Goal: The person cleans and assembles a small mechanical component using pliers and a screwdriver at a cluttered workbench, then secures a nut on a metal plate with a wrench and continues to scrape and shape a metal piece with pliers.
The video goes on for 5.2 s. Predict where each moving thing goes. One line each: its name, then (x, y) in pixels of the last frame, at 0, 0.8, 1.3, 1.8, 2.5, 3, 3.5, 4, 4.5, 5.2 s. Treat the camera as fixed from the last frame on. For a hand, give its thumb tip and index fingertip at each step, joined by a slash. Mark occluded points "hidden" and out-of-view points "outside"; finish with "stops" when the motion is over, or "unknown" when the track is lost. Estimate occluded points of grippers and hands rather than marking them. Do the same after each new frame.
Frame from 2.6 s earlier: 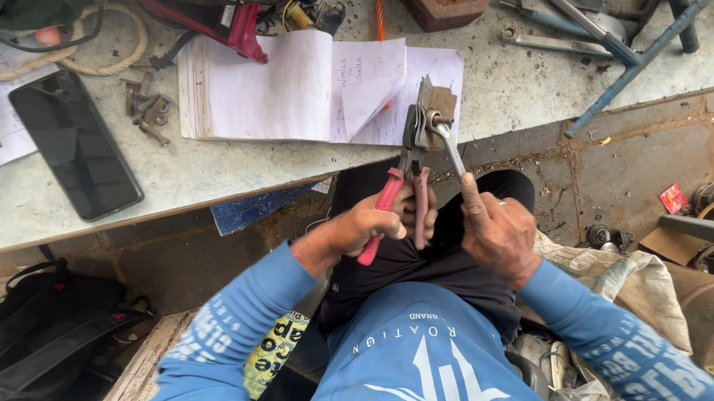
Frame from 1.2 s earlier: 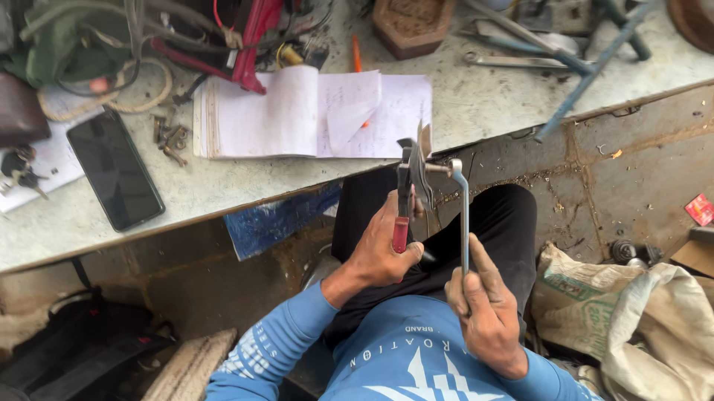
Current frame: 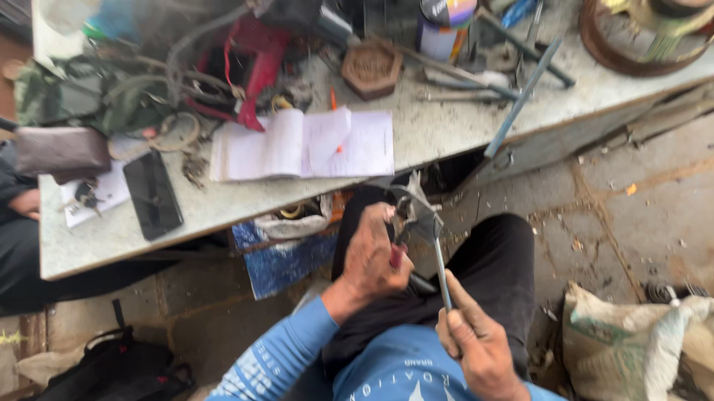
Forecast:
red-handled pliers: (398, 236) (413, 257) (417, 269) (425, 280) (450, 318) (495, 308) (354, 246) (325, 199) (297, 265) (470, 234)
silver ring wrench: (442, 273) (443, 268) (464, 280) (476, 258) (543, 238) (507, 217) (476, 198) (424, 196) (440, 228) (490, 227)
metal blade plates with bolt: (417, 208) (437, 221) (450, 235) (457, 250) (500, 297) (458, 225) (423, 166) hidden hidden hidden
left hand: (401, 251)/(390, 208) (424, 287)/(426, 228) (416, 295)/(422, 238) (424, 311)/(436, 252) (435, 344)/(445, 296) (492, 336)/(506, 302) (379, 267)/(365, 238) (362, 204)/(354, 206) (333, 257)/(319, 257) (340, 218)/(334, 213)
right hand: (452, 318)/(447, 277) (440, 303)/(443, 259) (452, 281)/(438, 269) (460, 269)/(455, 256) (547, 200)/(519, 187) (535, 193)/(520, 182) (503, 218)/(500, 226) (449, 232)/(455, 249) (445, 249)/(440, 241) (461, 264)/(461, 249)

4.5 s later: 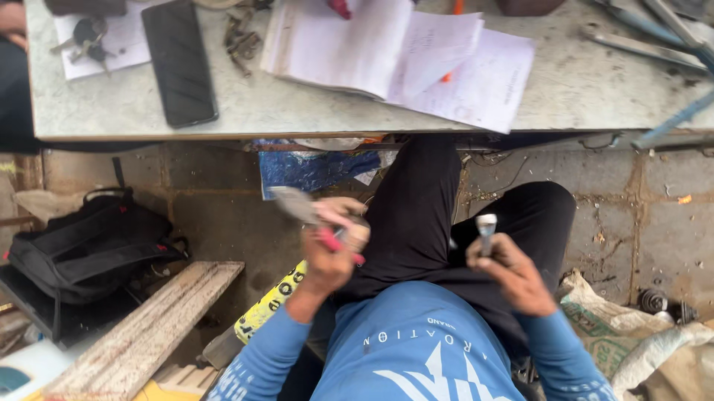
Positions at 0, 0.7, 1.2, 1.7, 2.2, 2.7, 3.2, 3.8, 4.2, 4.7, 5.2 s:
red-handled pliers: (320, 223) (495, 241) (506, 248) (523, 258) (550, 275) (593, 276) (615, 228) (615, 229) (613, 226) (598, 219) (598, 219)
silver ring wrench: (486, 236) (500, 231) (500, 249) (501, 286) (502, 392) outside (450, 378) (472, 346) (500, 354) (608, 284) outside
metal blade plates with bolt: hidden hidden hidden hidden (371, 188) (429, 303) (430, 355) (427, 321) (424, 315) (422, 306) (422, 298)
left hand: (363, 228)/(348, 224) (372, 171)/(367, 163) (386, 156)/(378, 151) (390, 163)/(384, 156) (371, 193)/(371, 177) (421, 319)/(423, 288) (432, 374)/(428, 340) (421, 332)/(429, 300) (418, 323)/(425, 295) (402, 319)/(422, 286) (402, 313)/(420, 286)
right hand: (482, 261)/(480, 250) (482, 274)/(490, 260) (519, 281)/(528, 273) (511, 274)/(524, 266) (524, 277)/(553, 274) (586, 262)/(653, 281) (623, 235)/(692, 256) (622, 234)/(696, 247) (621, 236)/(703, 253) outside (633, 203)/(678, 202)

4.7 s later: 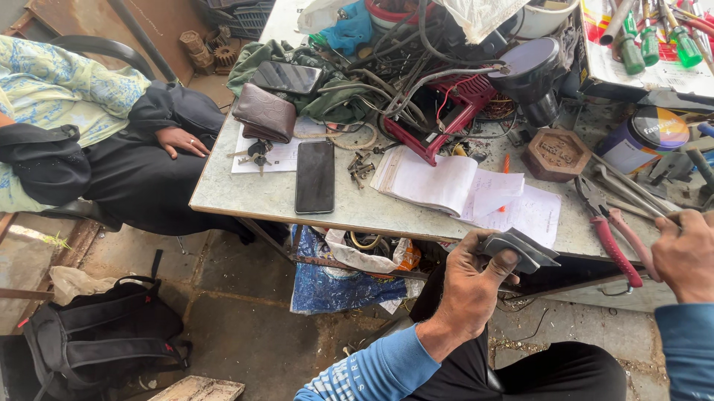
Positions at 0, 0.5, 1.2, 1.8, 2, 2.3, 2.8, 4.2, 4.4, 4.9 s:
red-handled pliers: (605, 225) (605, 225) (602, 208) (562, 320) (495, 322) (473, 299) (464, 286) (500, 328) (496, 327) (507, 306)
silver ring wrench: (644, 202) (669, 195) stops
metal blade plates with bolt: (520, 250) (516, 247) (502, 243) (484, 240) (478, 223) (474, 228) (486, 235) (526, 281) (523, 281) (542, 270)
left hand: (511, 255)/(511, 243) (506, 255)/(507, 246) (491, 243)/(495, 235) (475, 238)/(475, 234) (464, 220)/(475, 221) (458, 216)/(475, 227) (465, 215)/(482, 238) (525, 286)/(523, 279) (523, 283)/(521, 279) (534, 288)/(521, 241)
right hand: (666, 227)/(667, 230) (612, 220)/(637, 220) (593, 218)/(617, 214) (539, 354)/(539, 301) (486, 358)/(478, 318) (472, 343)/(454, 299) (467, 337)/(446, 292) (515, 303)/(562, 283) (507, 300)/(552, 276) (529, 287)/(573, 272)

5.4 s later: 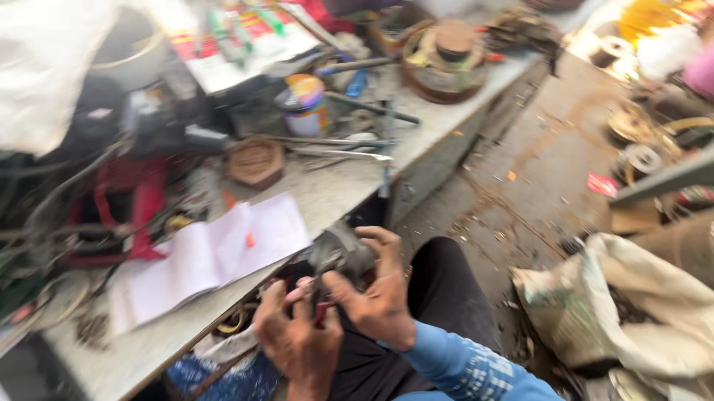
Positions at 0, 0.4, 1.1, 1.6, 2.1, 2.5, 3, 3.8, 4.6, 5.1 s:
red-handled pliers: (316, 299) (319, 284) (297, 299) (311, 355) (317, 383) (315, 356) (308, 358) (318, 335) (325, 350) (314, 339)
metal blade plates with bolt: (340, 256) (360, 252) (318, 251) (296, 335) (305, 349) (311, 308) (309, 298) (329, 269) (348, 294) (332, 277)
left hand: (323, 301)/(305, 281) (324, 298)/(310, 256) (315, 322)/(308, 284) (328, 377)/(341, 340) outside/(340, 384) (311, 396)/(336, 383) (292, 370)/(330, 334) (344, 391)/(334, 335) outside/(344, 388) outside/(335, 379)
right hand: (329, 276)/(357, 231) (346, 286)/(366, 227) (345, 274)/(321, 253) (313, 324)/(297, 324) (318, 334)/(315, 328) (325, 301)/(322, 292) (318, 301)/(317, 291) (337, 266)/(334, 265) (355, 301)/(338, 272) (335, 263)/(334, 258)

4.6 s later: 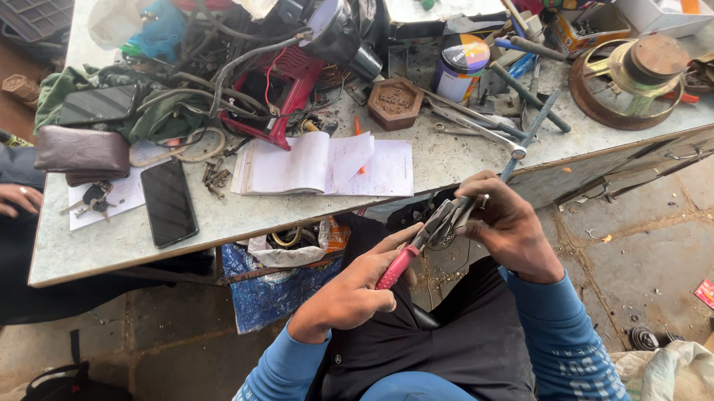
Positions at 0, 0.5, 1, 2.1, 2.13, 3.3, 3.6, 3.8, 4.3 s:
red-handled pliers: (414, 247) (408, 235) (398, 234) (382, 239) (382, 238) (392, 241) (390, 248) (388, 242) (382, 241)
metal blade plates with bolt: (455, 218) (448, 198) (433, 201) (408, 210) (407, 209) (412, 201) (413, 206) (409, 201) (398, 201)
left hand: (389, 305)/(412, 285) (393, 291)/(406, 274) (389, 283)/(407, 259) (377, 289)/(378, 279) (377, 289)/(376, 279) (403, 264)/(401, 253) (407, 283)/(401, 260) (398, 287)/(390, 277) (389, 285)/(385, 271)
right hand: (457, 227)/(459, 195) (456, 190)/(462, 182) (423, 246)/(437, 196) (398, 233)/(410, 201) (397, 232)/(409, 201) (421, 206)/(419, 198) (426, 212)/(422, 202) (419, 206)/(417, 200) (407, 207)/(405, 201)

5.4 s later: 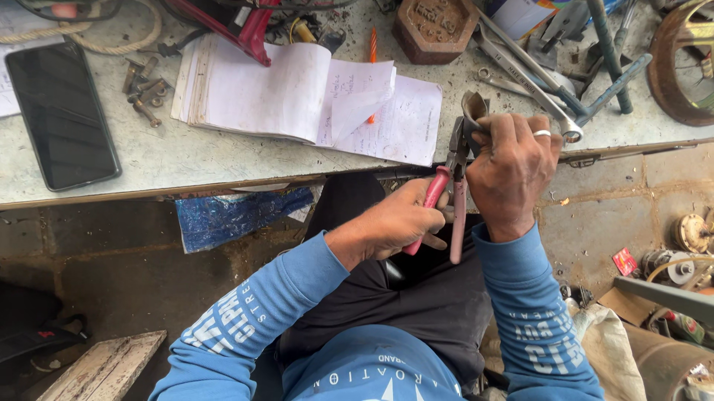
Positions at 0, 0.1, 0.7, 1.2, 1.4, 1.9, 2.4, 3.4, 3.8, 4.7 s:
red-handled pliers: (448, 178) (451, 178) (464, 196) (476, 201) (476, 199) (486, 202) (485, 219) (457, 177) (443, 202) (481, 178)
metal blade plates with bolt: (474, 120) (473, 120) (481, 136) (495, 142) (495, 140) (503, 139) (491, 159) (477, 98) (444, 120) (492, 114)
left hand: (441, 224)/(453, 207) (442, 223)/(449, 208) (453, 202)/(463, 217) (469, 218)/(500, 220) (467, 222)/(499, 224) (482, 233)/(508, 232) (490, 247)/(512, 248) (471, 209)/(474, 172) (463, 224)/(453, 184) (509, 203)/(506, 171)
right hand: (486, 131)/(484, 132) (487, 130)/(484, 131) (500, 149)/(496, 145) (511, 152)/(507, 155) (512, 151)/(506, 152) (521, 155)/(511, 154) (508, 174)/(495, 164) (550, 179)/(612, 144) (605, 210)/(634, 184) (480, 292)/(527, 167)

